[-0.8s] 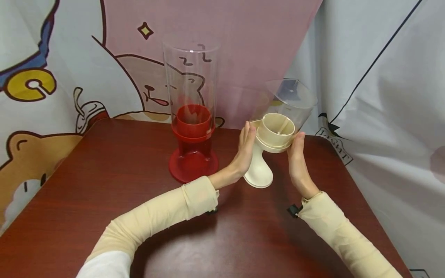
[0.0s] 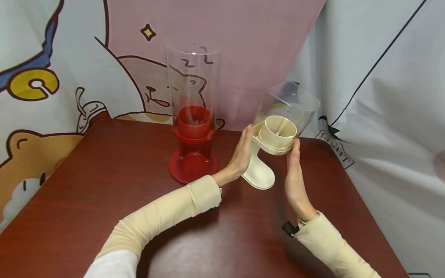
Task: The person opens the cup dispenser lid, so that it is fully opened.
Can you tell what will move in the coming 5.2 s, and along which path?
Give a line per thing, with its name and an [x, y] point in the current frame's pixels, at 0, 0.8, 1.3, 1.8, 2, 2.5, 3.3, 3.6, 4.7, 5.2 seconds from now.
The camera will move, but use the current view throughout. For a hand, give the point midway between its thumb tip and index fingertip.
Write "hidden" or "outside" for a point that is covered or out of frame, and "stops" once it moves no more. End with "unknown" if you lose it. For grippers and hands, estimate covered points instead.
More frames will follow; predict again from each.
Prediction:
cream cup dispenser base: [267, 151] [266, 151] [259, 158] [247, 176] [241, 185] [240, 189] [243, 186] stops
clear D-shaped dispenser lid: [288, 114] [289, 114] [281, 122] [266, 138] [259, 148] [260, 150] [269, 145] [267, 146] [303, 122] [323, 130]
left hand: [256, 125] [267, 126] [262, 138] [246, 156] [237, 165] [237, 180] [238, 178] [237, 178] stops
right hand: [303, 143] [301, 128] [277, 141] [265, 163] [257, 173] [274, 148] [277, 141] [276, 142] [334, 115] [345, 120]

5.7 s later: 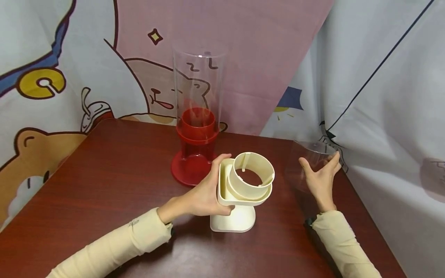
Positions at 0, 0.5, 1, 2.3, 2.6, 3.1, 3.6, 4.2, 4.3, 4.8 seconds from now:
cream cup dispenser base: [242, 192] [242, 192] [241, 191] [239, 188] [240, 188] [244, 186] [257, 169] [268, 154] [270, 152] [272, 151]
right hand: [326, 154] [322, 158] [332, 151] [263, 188] [265, 168] [262, 161] [274, 144] [281, 135] [283, 135] [286, 132]

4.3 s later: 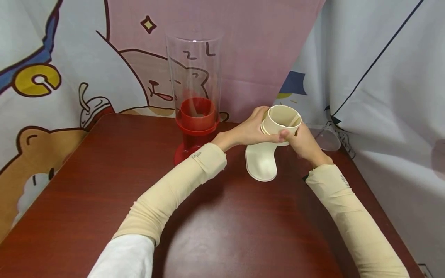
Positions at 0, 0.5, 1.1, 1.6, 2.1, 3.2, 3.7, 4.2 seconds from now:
cream cup dispenser base: [272, 142] [276, 140] [260, 141] stops
red cup dispenser base: [197, 133] [197, 133] [197, 133] [197, 133] [197, 133] [192, 141] [194, 145] [193, 145]
left hand: [282, 125] [284, 121] [270, 142] [232, 159] [198, 162] [174, 115] [175, 127] [174, 116]
right hand: [285, 123] [288, 120] [313, 131] [315, 164] [291, 161] [225, 119] [227, 116] [219, 131]

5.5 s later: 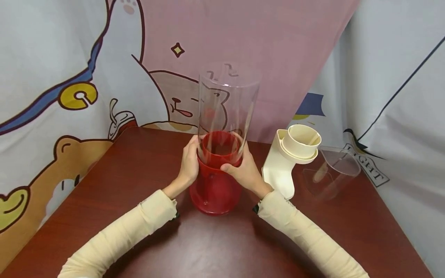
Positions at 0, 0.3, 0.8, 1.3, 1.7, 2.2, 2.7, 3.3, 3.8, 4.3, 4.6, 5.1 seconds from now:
red cup dispenser base: [218, 171] [219, 188] [225, 215] stops
tall clear cylindrical dispenser lid: [226, 114] [231, 125] [245, 149] [244, 151] [248, 150] [240, 149] [252, 147] [241, 146] [241, 146] [274, 84] [257, 91] [238, 130]
left hand: [207, 140] [208, 156] [215, 183] [223, 200] stops
right hand: [232, 148] [236, 163] [249, 192] [276, 122] [278, 128] [268, 126] [284, 118] [266, 120] [266, 100] [339, 46] [289, 52] [258, 111]

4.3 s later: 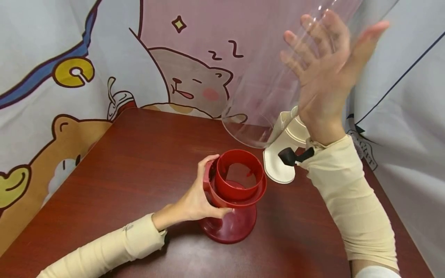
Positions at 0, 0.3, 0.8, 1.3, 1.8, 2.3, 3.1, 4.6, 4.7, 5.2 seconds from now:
red cup dispenser base: [234, 195] [234, 196] [233, 197] [234, 197] [234, 197] [233, 196] [233, 194] [209, 189] [205, 183] [186, 148]
tall clear cylindrical dispenser lid: [285, 66] [268, 73] [244, 114] [241, 127] stops
left hand: [230, 184] [229, 184] [229, 185] [229, 185] [230, 185] [229, 185] [216, 160] [213, 163] [209, 158] [186, 127]
right hand: [357, 26] [306, 31] [265, 94] [259, 115] [260, 121] [274, 137] [254, 155] [218, 161] [213, 155] [189, 123]

